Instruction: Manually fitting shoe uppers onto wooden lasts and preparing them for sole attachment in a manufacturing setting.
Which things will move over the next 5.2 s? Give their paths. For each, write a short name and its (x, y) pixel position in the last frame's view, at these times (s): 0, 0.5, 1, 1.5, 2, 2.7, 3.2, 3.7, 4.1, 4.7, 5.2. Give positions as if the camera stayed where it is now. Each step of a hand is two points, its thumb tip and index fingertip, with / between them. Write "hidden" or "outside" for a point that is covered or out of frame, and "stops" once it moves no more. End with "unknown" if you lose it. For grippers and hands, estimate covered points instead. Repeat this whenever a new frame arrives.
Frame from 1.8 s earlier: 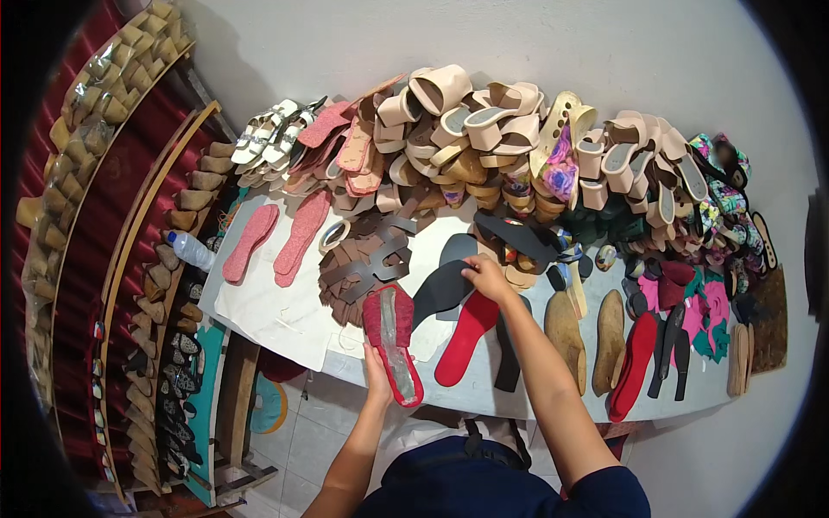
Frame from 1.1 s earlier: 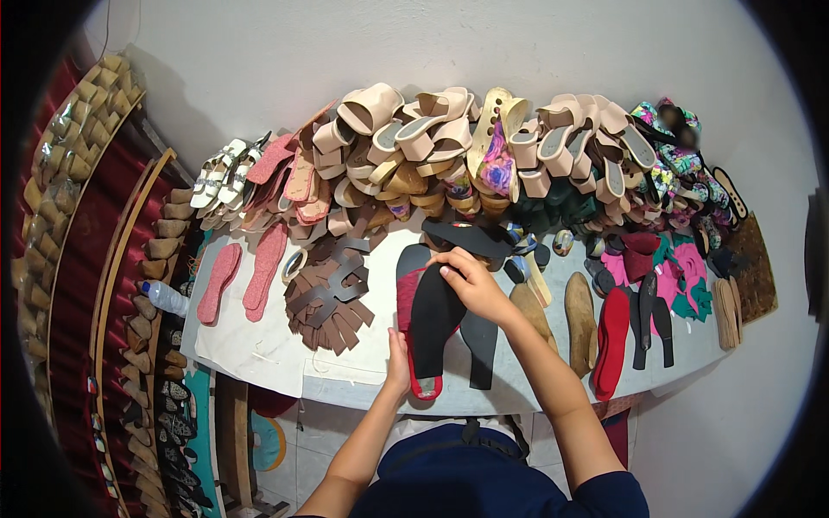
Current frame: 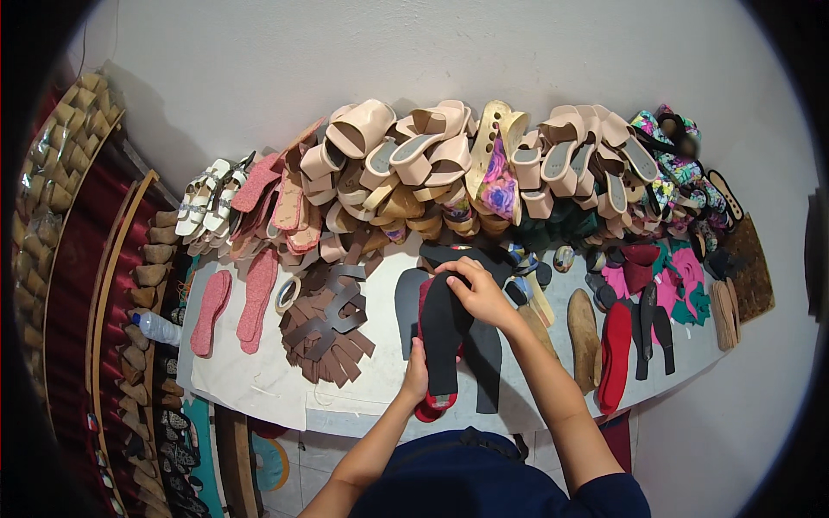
red sandal with maroon strap: (427, 337) (430, 339) (433, 341) (442, 346) (443, 347) (444, 349) (444, 351) (446, 350) (449, 349) (453, 347) (459, 344)
black rubber outsole: (442, 333) (448, 338) (451, 337) (462, 345) (463, 347) (465, 348) (466, 352) (468, 353) (470, 354) (471, 350) (476, 350)
left hand: (412, 338)/(447, 339) (435, 344)/(448, 335) (459, 359)/(448, 334) (466, 373)/(454, 337) (467, 373)/(456, 341) (463, 382)/(456, 350) (454, 391)/(465, 369) (472, 390)/(472, 370) (471, 394)/(474, 371) (451, 405)/(476, 366) (448, 409)/(472, 360)
right hand: (451, 282)/(442, 274) (457, 283)/(451, 265) (460, 276)/(449, 271) (452, 269)/(460, 272) (453, 269)/(465, 274) (464, 266)/(472, 295) (476, 268)/(463, 293) (468, 277)/(469, 292) (466, 278)/(469, 287) (474, 261)/(478, 288) (493, 261)/(485, 296)

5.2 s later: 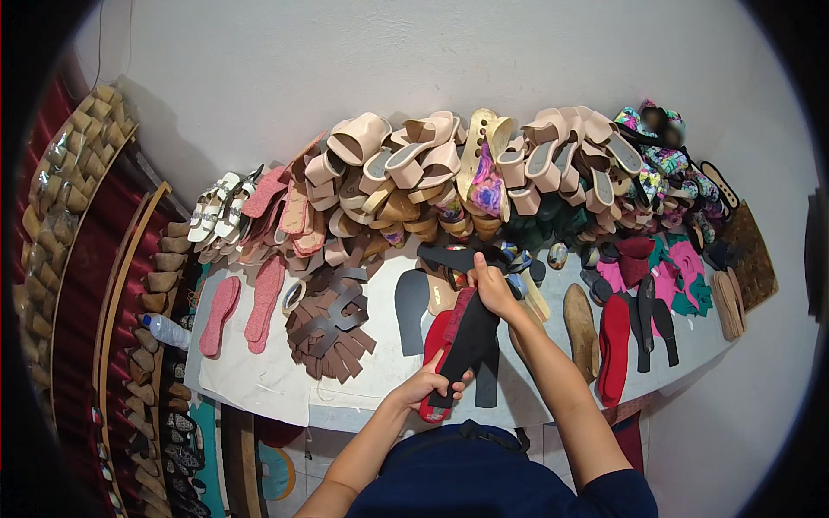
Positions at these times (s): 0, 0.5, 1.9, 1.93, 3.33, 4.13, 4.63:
red sandal with maroon strap: (452, 333) (466, 350) (536, 335) (537, 334) (443, 335) (430, 340) (435, 325)
black rubber outsole: (469, 338) (481, 351) (528, 317) (528, 316) (456, 320) (440, 328) (442, 322)
patterned block heel with black base: (601, 291) (601, 291) (600, 287) (603, 283) (501, 368) (468, 380) (477, 356)
left hand: (443, 395)/(466, 349) (453, 405)/(474, 358) (527, 346)/(537, 330) (527, 341)/(538, 330) (465, 334)/(458, 329) (447, 336)/(443, 335) (431, 308)/(452, 311)
right hand: (481, 252)/(477, 288) (499, 268)/(490, 298) (592, 304)/(598, 281) (594, 300)/(598, 279) (494, 368)/(486, 342) (467, 375)/(467, 358) (462, 372)/(478, 338)

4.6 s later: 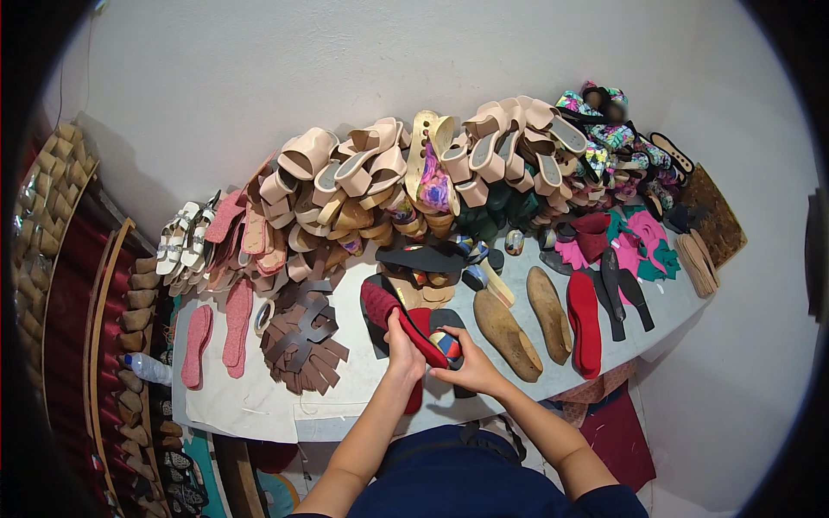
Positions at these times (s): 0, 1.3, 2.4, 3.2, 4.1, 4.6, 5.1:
red sandal with maroon strap: (403, 324) (408, 324) (479, 348) (475, 353) (484, 349) stops
wooden shoe last: (506, 334) (506, 334) (506, 334) (527, 316) (534, 310) stops
left hand: (397, 308)/(418, 308) (338, 295)/(381, 272) (483, 358)/(471, 335) (480, 364)/(462, 339) (455, 306)/(457, 303) (468, 310)/(471, 309) (468, 312)/(471, 312)
right hand: (436, 364)/(446, 330) (450, 367)/(440, 353) (486, 392)/(491, 379) (530, 334)/(543, 313) (482, 301)/(471, 296) (494, 301)/(494, 307) (494, 302)/(496, 308)

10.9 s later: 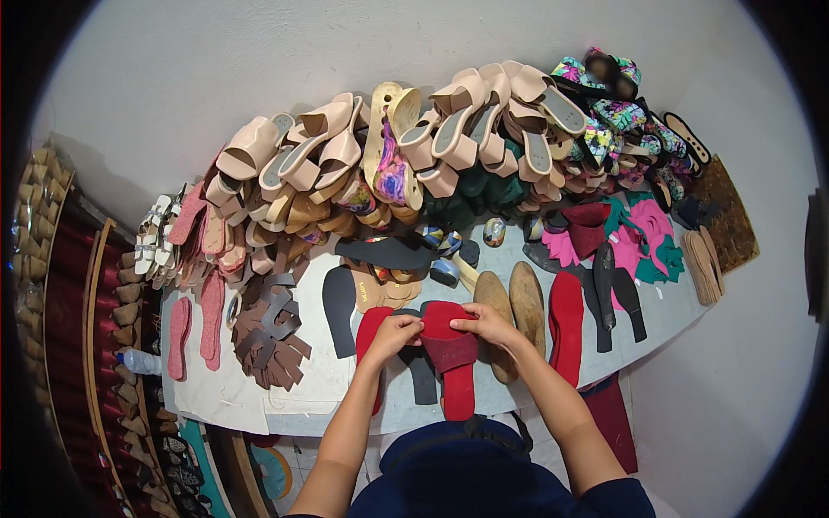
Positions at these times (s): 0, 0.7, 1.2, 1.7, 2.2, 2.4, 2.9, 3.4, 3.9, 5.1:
left hand: (422, 321)/(427, 325) (423, 320)/(423, 326) (434, 346)/(432, 337) (426, 333)/(425, 327) (431, 329)/(424, 306) (431, 328)/(424, 306) (428, 321)/(419, 303) (423, 318)/(433, 308) (425, 320)/(439, 315) (418, 307)/(458, 314)

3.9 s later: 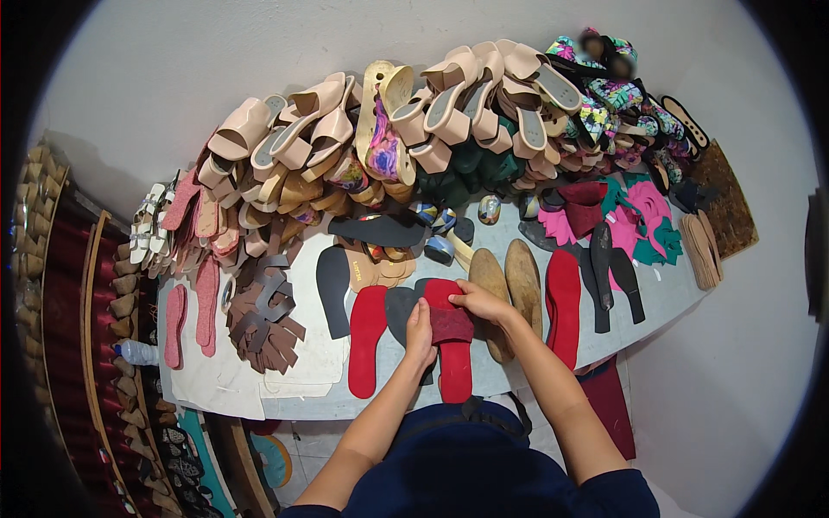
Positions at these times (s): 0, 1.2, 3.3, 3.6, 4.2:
left hand: (419, 299)/(434, 294) (412, 285)/(452, 293) (431, 294)/(437, 291) (429, 290)/(434, 286) (426, 292)/(431, 287)
right hand: (449, 297)/(445, 292) (431, 316)/(430, 303) (461, 301)/(443, 292) (456, 296)/(449, 294) (453, 295)/(449, 296)

